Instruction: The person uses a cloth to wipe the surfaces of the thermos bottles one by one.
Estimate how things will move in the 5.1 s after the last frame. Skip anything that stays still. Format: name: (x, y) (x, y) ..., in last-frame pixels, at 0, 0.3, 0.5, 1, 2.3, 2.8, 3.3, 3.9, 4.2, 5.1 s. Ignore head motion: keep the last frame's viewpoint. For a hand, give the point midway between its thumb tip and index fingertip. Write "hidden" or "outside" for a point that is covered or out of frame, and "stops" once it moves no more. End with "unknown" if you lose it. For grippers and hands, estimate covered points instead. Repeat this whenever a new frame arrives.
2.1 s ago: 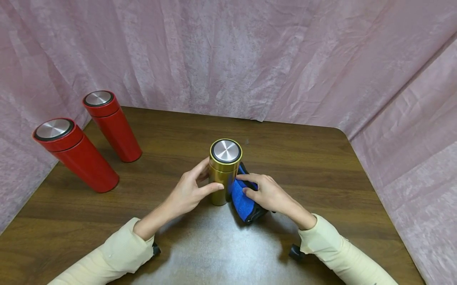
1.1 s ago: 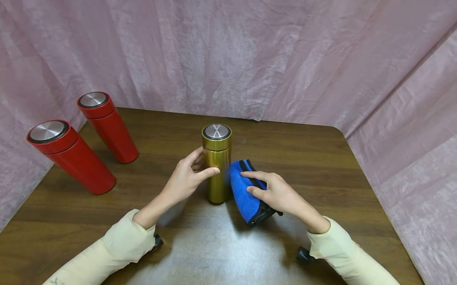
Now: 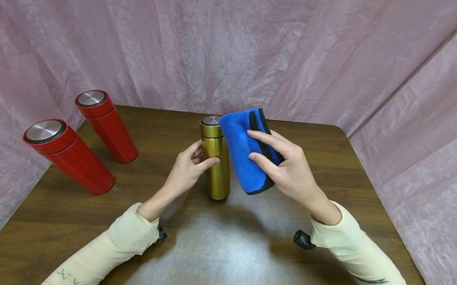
gold thermos bottle: (216, 159) (216, 160) (215, 160) (214, 159) (220, 161) (220, 162) (219, 161) (215, 159) (215, 159) (207, 158)
blue cloth with black trim: (246, 150) (239, 151) (235, 154) (237, 178) (253, 197) (260, 167) (253, 149) (241, 177) (241, 188) (248, 212)
left hand: (213, 148) (213, 148) (212, 149) (210, 149) (217, 153) (217, 154) (216, 153) (212, 151) (212, 150) (203, 149)
right hand: (247, 146) (237, 148) (234, 154) (233, 176) (240, 186) (251, 153) (250, 144) (236, 172) (236, 183) (239, 204)

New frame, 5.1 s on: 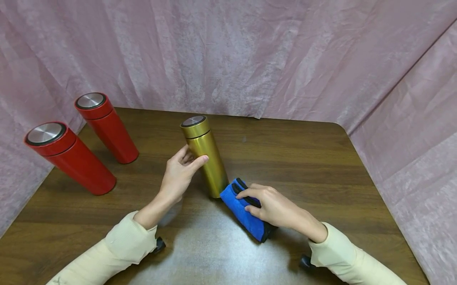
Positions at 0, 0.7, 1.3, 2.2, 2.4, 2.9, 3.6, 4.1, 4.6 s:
gold thermos bottle: (206, 158) (192, 146) stops
blue cloth with black trim: (247, 211) (255, 195) (244, 188) (242, 188) (237, 194) (234, 200) (238, 188) (247, 169) (247, 171)
left hand: (202, 148) (181, 142) (181, 141) (181, 140) (180, 139) (179, 139) (180, 141) stops
right hand: (238, 202) (251, 184) (243, 186) (241, 179) (237, 186) (232, 192) (235, 181) (244, 163) (245, 165)

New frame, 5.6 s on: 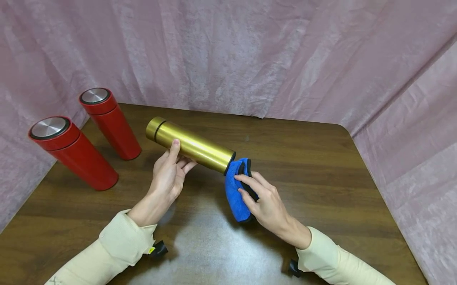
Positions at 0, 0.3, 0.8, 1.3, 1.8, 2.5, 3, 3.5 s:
gold thermos bottle: (192, 146) (189, 146) (179, 143) (151, 138) (140, 140) (138, 143) stops
blue cloth with black trim: (239, 189) (238, 195) (250, 188) (264, 183) (280, 180) (291, 170) stops
left hand: (179, 140) (176, 140) (172, 137) (150, 132) (141, 134) (138, 139) (135, 140) (136, 152)
right hand: (235, 183) (233, 189) (246, 178) (263, 172) (278, 170) (291, 162) (292, 161) (290, 165)

